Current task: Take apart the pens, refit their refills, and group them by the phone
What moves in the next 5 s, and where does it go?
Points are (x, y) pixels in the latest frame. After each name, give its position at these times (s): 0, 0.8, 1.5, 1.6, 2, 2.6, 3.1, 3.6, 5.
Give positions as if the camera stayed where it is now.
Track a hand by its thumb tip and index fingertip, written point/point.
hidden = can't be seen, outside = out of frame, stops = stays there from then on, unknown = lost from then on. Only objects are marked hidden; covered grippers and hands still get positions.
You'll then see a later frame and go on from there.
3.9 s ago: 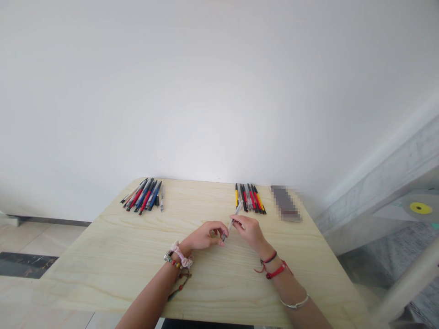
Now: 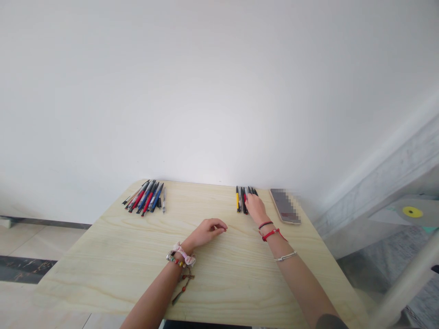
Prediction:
clear pen with gray tip: (164, 200) (164, 200) (164, 200) (164, 200) (164, 197) (197, 195) (233, 216) (233, 220) (235, 220)
left hand: (225, 229)/(227, 230) (224, 228)/(227, 229) (213, 216)/(216, 216) (200, 209)/(202, 207) (172, 205)/(168, 204) (193, 206)/(195, 204) (219, 221)/(225, 219) (221, 224)/(224, 224) (224, 223)/(226, 221)
right hand: (248, 199)/(247, 199) (243, 215)/(240, 219) (236, 226)/(234, 229) (237, 226)/(235, 229) (237, 226)/(235, 230) (237, 225)/(235, 229) (246, 211)/(246, 222) (246, 210)/(249, 223) (249, 207)/(253, 222)

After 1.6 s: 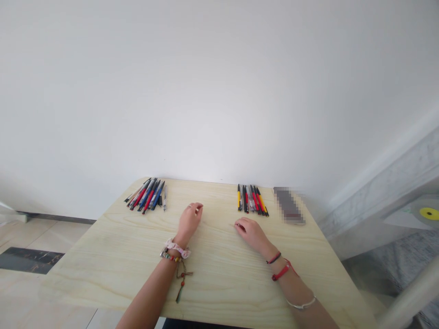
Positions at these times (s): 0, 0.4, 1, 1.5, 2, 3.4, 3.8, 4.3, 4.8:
clear pen with gray tip: (165, 197) (165, 195) (197, 194) (232, 215) (233, 219) (235, 219) (233, 224) (233, 219) (235, 221)
left hand: (200, 207)/(203, 206) (172, 203)/(169, 202) (194, 204)/(195, 202) (219, 220)/(225, 218) (221, 223)/(225, 223) (224, 222)/(227, 220) (224, 223)/(225, 232) (225, 220)/(228, 225) (226, 224)/(229, 222)
right hand: (237, 225)/(235, 229) (238, 225)/(236, 229) (237, 224)/(236, 228) (246, 210)/(247, 222) (247, 209)/(250, 223) (250, 206)/(254, 221) (251, 212)/(253, 226) (252, 208)/(253, 225) (252, 207)/(256, 222)

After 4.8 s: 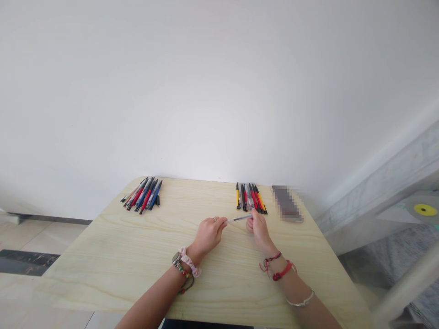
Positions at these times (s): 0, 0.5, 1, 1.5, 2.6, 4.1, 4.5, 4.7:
clear pen with gray tip: (235, 220) (235, 224) (228, 219) (229, 221) (220, 213) (221, 215) (228, 217) (216, 208)
black pen refill: hidden hidden hidden hidden (237, 209) (238, 207) (253, 208) (255, 208)
clear pen rear barrel: hidden hidden hidden hidden (253, 208) (249, 218) (253, 219) (253, 220)
left hand: (225, 223)/(228, 221) (225, 217)/(227, 230) (219, 215)/(221, 227) (220, 215)/(221, 227) (212, 209)/(214, 220) (214, 212)/(216, 221) (219, 214)/(220, 223) (214, 210)/(216, 214)
right hand: (251, 206)/(255, 221) (254, 210)/(253, 226) (248, 213)/(245, 213) (245, 217)/(246, 216) (260, 205)/(260, 205) (247, 211)/(245, 208) (253, 208)/(249, 209) (253, 207)/(251, 210)

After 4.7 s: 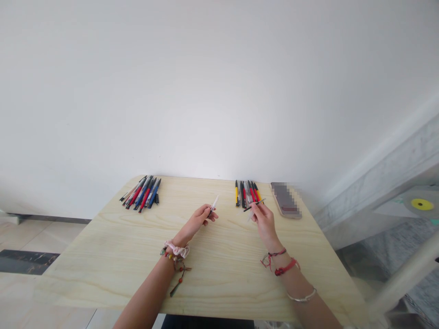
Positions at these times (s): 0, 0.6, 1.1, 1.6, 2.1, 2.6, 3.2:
black pen refill: (254, 205) (239, 214) (236, 214) (238, 214) (234, 216) (223, 211) (223, 211)
clear pen rear barrel: (252, 217) (238, 224) (236, 224) (238, 223) (245, 219) (245, 220) (241, 218)
left hand: (212, 207)/(215, 211) (205, 213)/(205, 212) (223, 219)/(223, 214) (233, 229)/(235, 224) (223, 225)/(227, 224) (212, 220)/(217, 214) (217, 222)/(217, 217)
right hand: (252, 204)/(249, 207) (237, 213)/(239, 217) (233, 215)/(236, 220) (238, 209)/(237, 213) (244, 206)/(242, 208) (241, 209)/(243, 213) (238, 211)/(240, 208)

